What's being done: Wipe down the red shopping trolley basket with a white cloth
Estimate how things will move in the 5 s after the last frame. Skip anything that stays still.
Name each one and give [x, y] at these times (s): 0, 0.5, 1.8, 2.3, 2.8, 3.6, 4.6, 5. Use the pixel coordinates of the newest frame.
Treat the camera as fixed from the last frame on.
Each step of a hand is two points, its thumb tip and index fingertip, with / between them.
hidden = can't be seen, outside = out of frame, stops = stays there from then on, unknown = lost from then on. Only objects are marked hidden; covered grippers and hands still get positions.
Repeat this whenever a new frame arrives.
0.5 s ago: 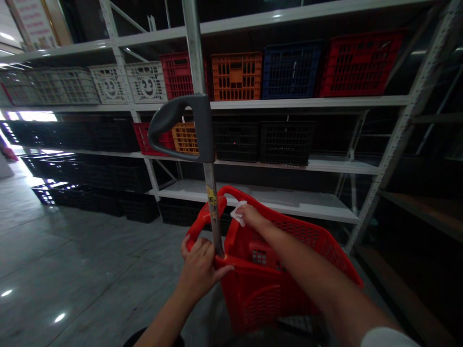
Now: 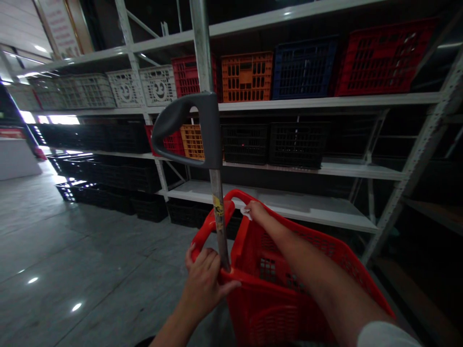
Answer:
white cloth: [238, 243] [238, 243] hidden [244, 225] [263, 262] [301, 277] outside outside
left hand: [239, 279]/[225, 269] [239, 277]/[226, 263] [242, 276]/[229, 266] [240, 271]/[229, 261] [237, 256]/[227, 247] [239, 258]/[225, 235] outside [277, 345]/outside

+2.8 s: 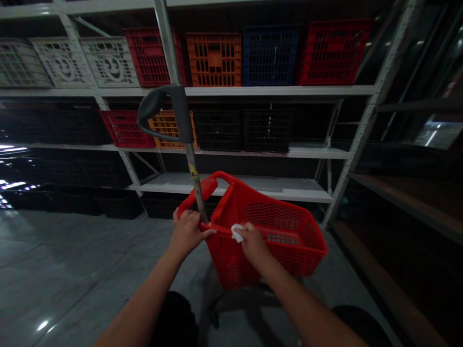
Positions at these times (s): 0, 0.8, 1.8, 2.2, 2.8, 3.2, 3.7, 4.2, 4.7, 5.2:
white cloth: [237, 232] [268, 238] [260, 326] [257, 308] [254, 288] [277, 311] [283, 313] [265, 312] [264, 302] [244, 232]
left hand: [214, 230]/[205, 225] [215, 231]/[201, 214] [268, 320]/[267, 322] [246, 284]/[256, 298] [253, 295]/[249, 291] [252, 312]/[259, 287] [245, 281]/[240, 275] [258, 301]/[264, 302] [246, 292]/[248, 286] [210, 218]/[203, 218]
right hand: [245, 238]/[234, 234] [277, 251]/[267, 235] [259, 225]/[261, 227] [256, 228]/[258, 229] [269, 268]/[274, 272] [274, 265]/[276, 269] [281, 273]/[280, 269] [272, 271]/[271, 261] [269, 284]/[257, 281] [252, 243]/[241, 235]

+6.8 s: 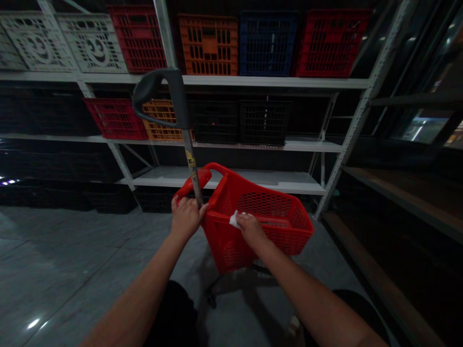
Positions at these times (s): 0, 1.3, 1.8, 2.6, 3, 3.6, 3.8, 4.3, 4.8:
red shopping trolley: [247, 222] [244, 218] [241, 213] [242, 214] [239, 211] [236, 207] [238, 205] [240, 206] [247, 219]
white cloth: [235, 220] [256, 220] [296, 228] [291, 248] [284, 250] [287, 239] [260, 252] [262, 249] [276, 246]
left hand: [207, 206]/[201, 206] [205, 201]/[200, 204] [204, 197]/[199, 198] [258, 228]/[249, 218] unknown
right hand: [240, 221]/[233, 220] [261, 223]/[256, 224] [299, 227]/[295, 231] [292, 249]/[284, 246] [283, 253]/[276, 250] [284, 251]/[278, 249] [261, 259]/[256, 255] [262, 257]/[258, 252] [276, 254]/[268, 250]

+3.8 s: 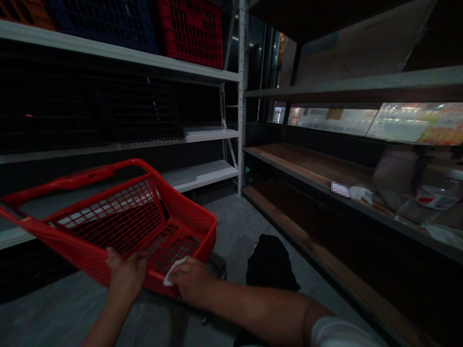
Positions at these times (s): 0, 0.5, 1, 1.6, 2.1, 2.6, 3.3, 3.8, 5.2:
red shopping trolley: [130, 234] [135, 233] [147, 245] [139, 243] [138, 248] [130, 254] [116, 262] [129, 255] [136, 243]
white cloth: [174, 272] [176, 267] [192, 254] [187, 257] [182, 263] [174, 258] [150, 270] [155, 248] [124, 269]
left hand: [140, 259]/[146, 254] [131, 262]/[136, 263] [127, 270]/[130, 260] [162, 281]/[162, 291] [138, 300]/[138, 311] [110, 323]/[111, 333] [123, 315]/[128, 322] [104, 319]/[111, 327] [104, 296]/[103, 309]
right hand: [177, 279]/[169, 280] [178, 276]/[172, 275] [193, 262]/[184, 263] [190, 264]/[178, 267] [190, 271]/[176, 275] [184, 259]/[174, 264] [157, 276]/[146, 284] [160, 254]/[151, 261] [132, 273]/[119, 282]

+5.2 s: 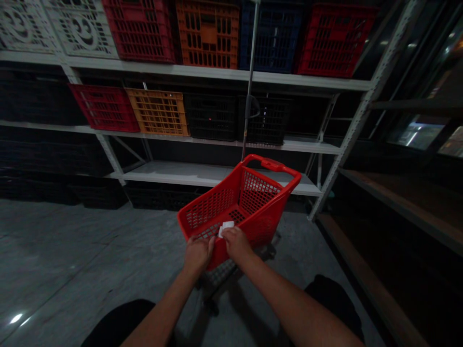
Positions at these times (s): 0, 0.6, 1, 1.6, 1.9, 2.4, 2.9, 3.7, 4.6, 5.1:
red shopping trolley: [235, 214] [232, 216] [229, 218] [230, 219] [230, 218] [227, 218] [223, 218] [221, 214] [228, 209] [232, 209]
white cloth: [226, 228] [231, 221] [265, 208] [284, 204] [266, 210] [273, 209] [292, 205] [272, 202] [267, 194] [255, 193]
left hand: [215, 239]/[210, 246] [192, 237]/[187, 248] [191, 231]/[188, 239] [221, 224]/[216, 226] [219, 224]/[213, 225] [213, 222]/[208, 222] [202, 219]/[200, 219] [242, 224]/[241, 223] [217, 222]/[220, 225] [248, 228]/[239, 220]
right hand: [229, 235]/[222, 235] [232, 228]/[225, 230] [265, 213]/[259, 214] [283, 206]/[279, 208] [271, 215]/[265, 216] [278, 213]/[272, 215] [298, 211]/[291, 203] [275, 213]/[266, 207] [272, 200]/[265, 195] [260, 195]/[255, 194]

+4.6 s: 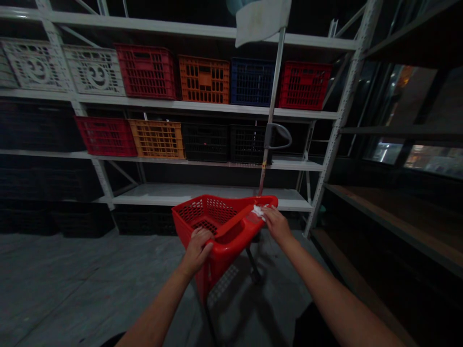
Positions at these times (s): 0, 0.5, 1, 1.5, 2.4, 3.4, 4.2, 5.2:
red shopping trolley: [223, 228] [226, 227] [226, 226] [229, 229] [231, 232] [233, 229] [228, 233] [233, 226]
white cloth: [258, 211] [247, 211] [239, 213] [225, 221] [255, 229] [259, 214] [266, 224] [241, 238]
left hand: [212, 242]/[214, 245] [241, 245]/[233, 238] [228, 243]/[225, 242] [213, 236]/[211, 241] [209, 229]/[208, 234] [227, 237]/[219, 231] [197, 233]/[194, 224] [228, 242]/[231, 243]
right hand: [263, 217]/[256, 213] [252, 212]/[247, 212] [240, 212]/[240, 217] [224, 226]/[222, 229] [258, 241]/[251, 239] [263, 218]/[260, 220] [271, 226]/[266, 226] [246, 248]/[238, 242]

